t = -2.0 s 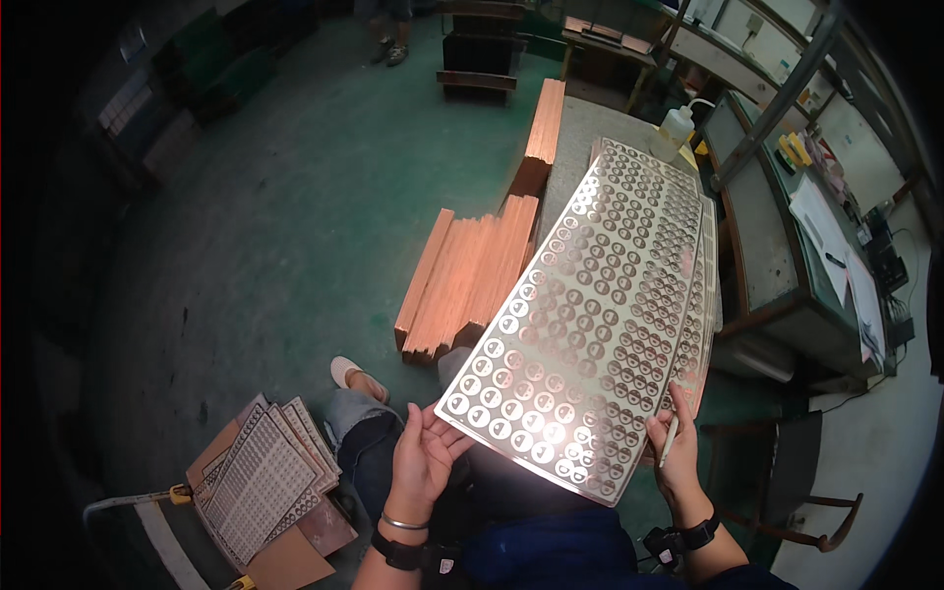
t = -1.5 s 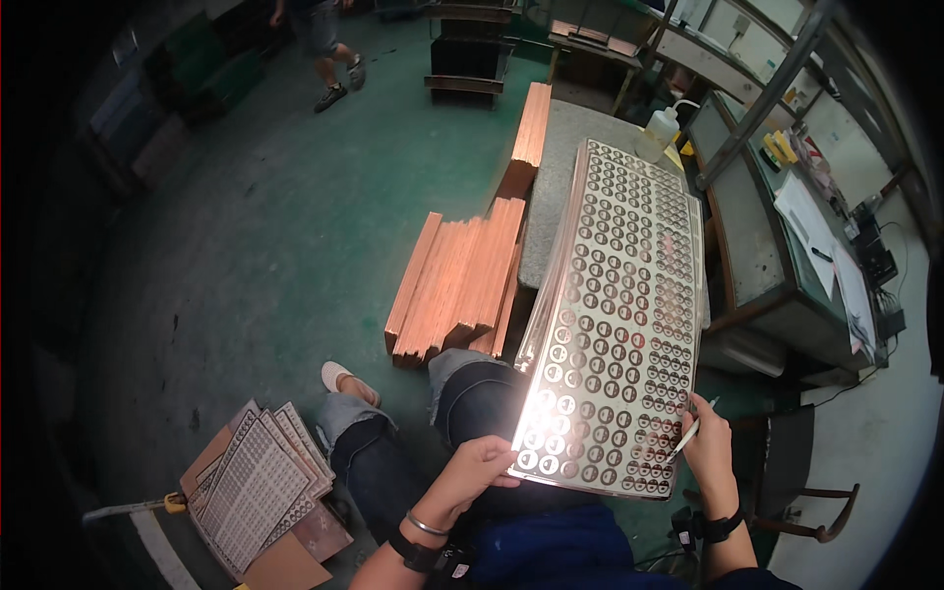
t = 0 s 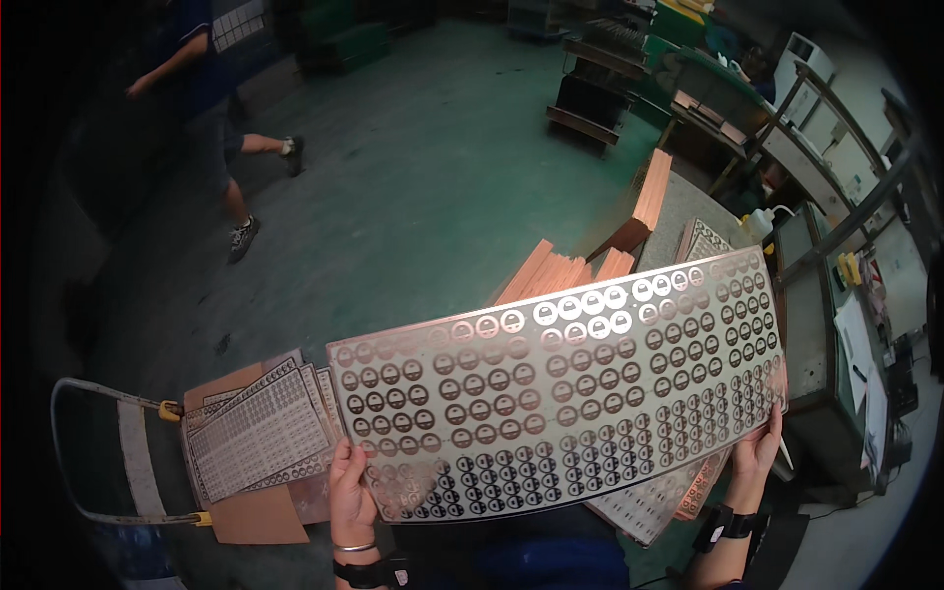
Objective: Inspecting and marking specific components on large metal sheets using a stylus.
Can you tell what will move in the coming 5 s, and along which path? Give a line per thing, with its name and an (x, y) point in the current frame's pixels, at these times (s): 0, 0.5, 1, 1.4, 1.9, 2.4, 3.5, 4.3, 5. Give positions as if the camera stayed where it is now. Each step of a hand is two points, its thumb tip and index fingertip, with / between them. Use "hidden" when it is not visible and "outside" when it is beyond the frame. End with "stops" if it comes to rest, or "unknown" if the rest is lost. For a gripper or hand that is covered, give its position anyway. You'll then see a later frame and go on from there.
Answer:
patterned metal sheet: (572, 391) (547, 399) (559, 417) (540, 429) (442, 350) (496, 273) (585, 368) (590, 368) (612, 413)
white stylus: (783, 454) (780, 438) (775, 421) (787, 429) (741, 425) (690, 418) (780, 426) (796, 401) (789, 378)
left hand: (360, 447)/(360, 432) (299, 446)/(307, 455) (235, 455)/(236, 438) (234, 479)/(243, 454) (385, 461)/(401, 411) (435, 468)/(431, 418) (375, 441)/(376, 420) (317, 449)/(321, 442) (259, 455)/(254, 435)
right hand: (774, 403)/(766, 386) (766, 396)/(753, 380) (756, 389)/(756, 380) (772, 374)/(753, 367) (635, 400)/(621, 379) (682, 410)/(646, 387) (762, 380)/(753, 361) (779, 361)/(769, 344) (777, 340)/(773, 327)

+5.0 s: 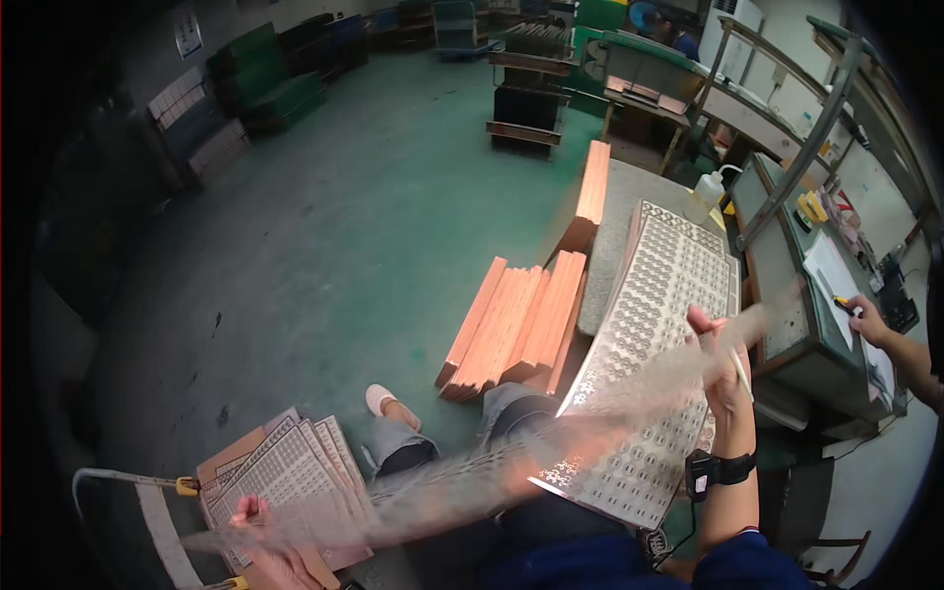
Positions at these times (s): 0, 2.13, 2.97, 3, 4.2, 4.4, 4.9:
patterned metal sheet: (509, 457) (451, 425) (364, 460) (360, 470) (294, 517) stops
patterned metal sheet: (656, 347) (656, 347) (656, 347) (656, 347) (660, 378) (631, 397) (560, 431)
white stylus: (740, 372) (700, 405) (602, 453) (592, 457) (715, 446) (700, 454) (696, 437)
left hand: (239, 519)/(233, 503) (398, 535)/(369, 506) (424, 518)/(403, 494) (412, 524)/(390, 501) (565, 494)/(575, 492) (493, 477)/(507, 474) (430, 498)/(438, 483)
right hand: (717, 333)/(711, 319) (682, 395)/(681, 361) (560, 438)/(542, 421) (552, 443)/(533, 426) (702, 422)/(697, 409) (686, 426)/(682, 412) (682, 412)/(678, 395)

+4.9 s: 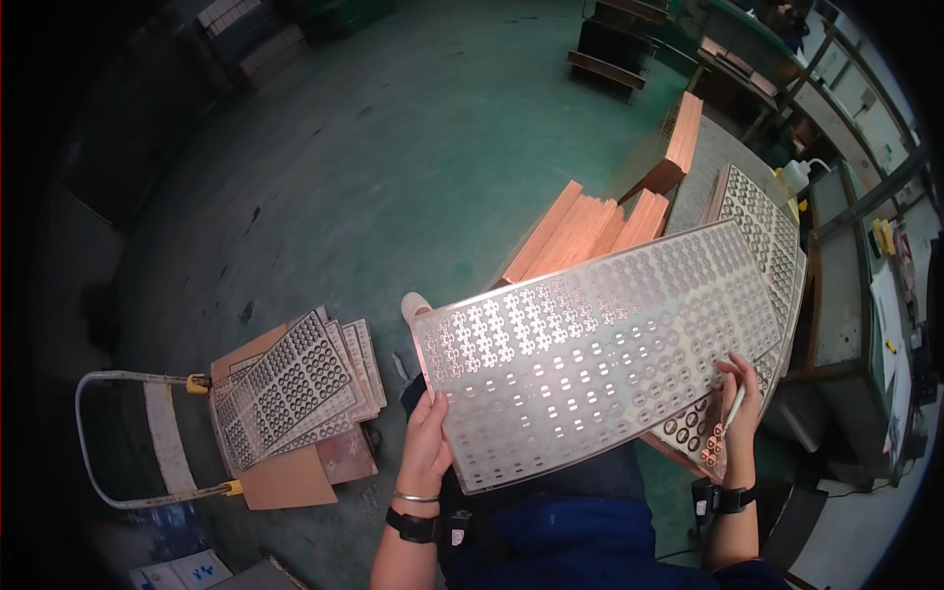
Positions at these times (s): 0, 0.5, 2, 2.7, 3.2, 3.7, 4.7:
patterned metal sheet: (602, 354) (549, 375) (519, 367) (515, 319) (512, 313) (626, 256) (689, 303)
white stylus: (733, 409) (760, 374) (802, 386) (772, 378) (759, 381) (749, 453) (721, 452)
left hand: (443, 392)/(456, 377) (341, 401)/(354, 391) (294, 416)/(287, 386) (348, 411)/(352, 384) (352, 383)/(349, 352) (657, 366)/(649, 327) (644, 335)/(637, 310)
right hand: (727, 375)/(727, 356) (758, 351)/(765, 329) (782, 348)/(760, 316) (752, 348)/(732, 304) (739, 350)/(720, 328) (745, 409)/(741, 385) (694, 443)/(695, 435)

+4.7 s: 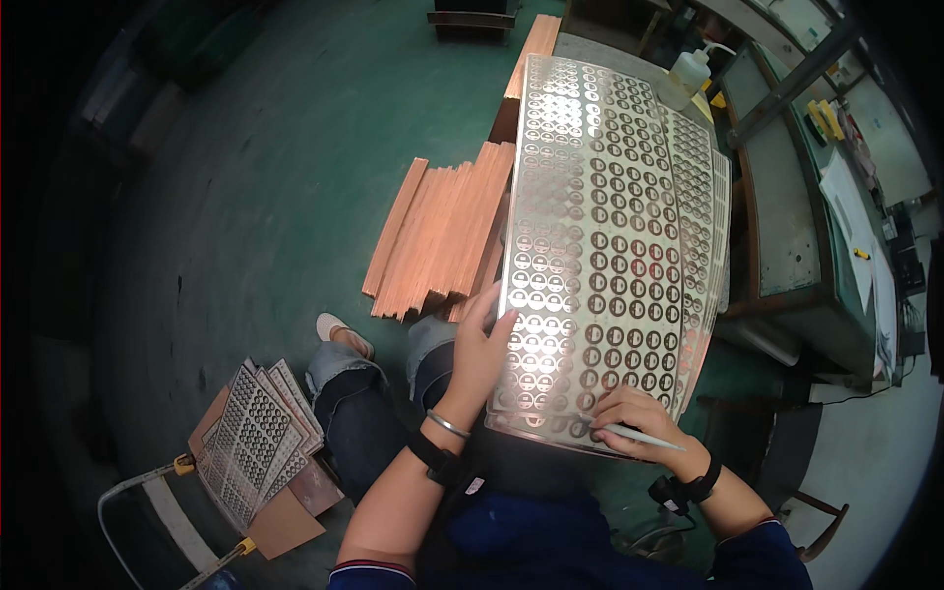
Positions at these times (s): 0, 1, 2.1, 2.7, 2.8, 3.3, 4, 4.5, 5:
white stylus: (639, 437) (619, 448) (621, 447) (620, 447) (621, 446) (610, 442) (614, 443) (613, 444) (605, 440)
left hand: (513, 317)/(502, 288) (520, 345)/(503, 311) stops
right hand: (602, 431)/(599, 423) (598, 434)/(592, 428) (597, 433)/(590, 429) (593, 430)/(586, 426) (594, 432)/(587, 428) (587, 429)/(582, 427) (581, 426)/(581, 426) (581, 426)/(578, 424) (573, 422)/(567, 419)

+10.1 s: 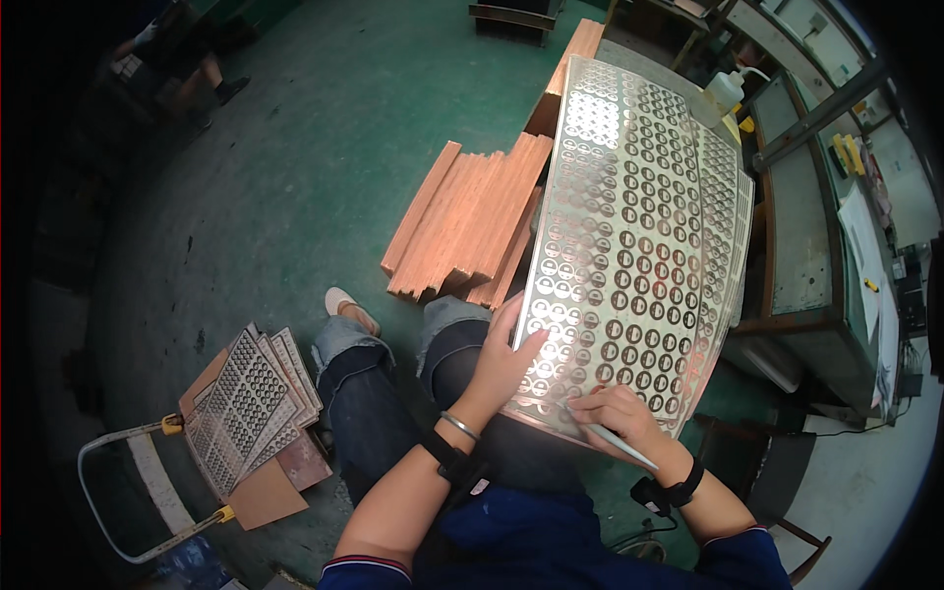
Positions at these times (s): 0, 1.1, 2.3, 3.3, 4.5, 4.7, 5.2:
right hand: (585, 422)/(583, 417) (590, 425)/(587, 417) (600, 429)/(596, 419) (594, 427)/(593, 420) (600, 426)/(602, 423) stops

